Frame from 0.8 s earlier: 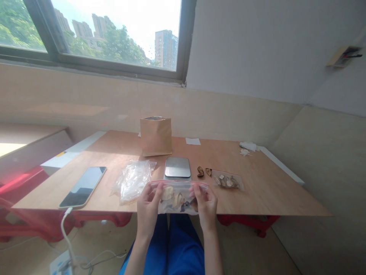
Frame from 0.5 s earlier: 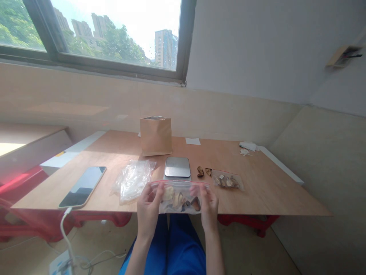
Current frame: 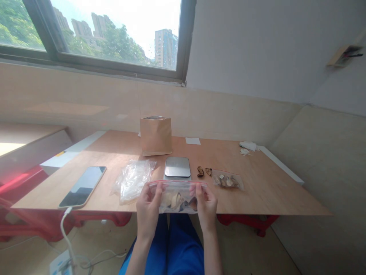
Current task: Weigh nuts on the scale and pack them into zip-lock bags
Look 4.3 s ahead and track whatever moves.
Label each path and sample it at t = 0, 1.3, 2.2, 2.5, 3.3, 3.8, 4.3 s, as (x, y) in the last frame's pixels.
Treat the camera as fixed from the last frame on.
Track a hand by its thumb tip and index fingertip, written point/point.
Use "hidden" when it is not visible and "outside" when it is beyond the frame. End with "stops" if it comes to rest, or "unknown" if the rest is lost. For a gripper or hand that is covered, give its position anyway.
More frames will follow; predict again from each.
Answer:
left hand: (162, 184)/(162, 183) (171, 190)/(173, 188) (175, 194)/(176, 193) (173, 193)/(175, 191) (175, 194)/(176, 192) (172, 190)/(173, 190) (161, 183)/(174, 191)
right hand: (198, 183)/(191, 191) (188, 188)/(186, 191) (183, 192)/(182, 194) (182, 191)/(181, 194) (180, 191)/(179, 194) (186, 188)/(177, 192) (204, 182)/(190, 192)

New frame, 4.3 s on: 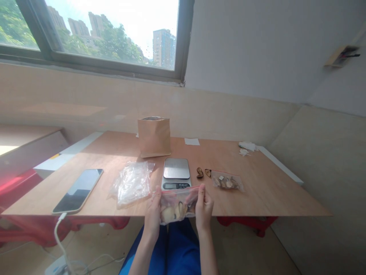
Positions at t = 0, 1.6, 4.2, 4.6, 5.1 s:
clear zip-lock bag of dried pieces: (178, 205) (233, 183) stops
brown kraft paper pouch: (154, 137) (154, 139) (159, 157) (159, 157) (157, 148)
curved dark brown dried piece: (200, 173) (202, 170) (175, 156) stops
handful of brown dried pieces: hidden hidden hidden (160, 163) (173, 161)
left hand: (160, 186)/(173, 194) (150, 155)/(147, 147) (146, 161)/(149, 155) (146, 160)/(149, 155) (149, 158)/(147, 155)
right hand: (204, 185)/(189, 194) (201, 177)/(197, 173) (161, 164)/(157, 163) (167, 164)/(162, 164) (177, 163)/(177, 160)

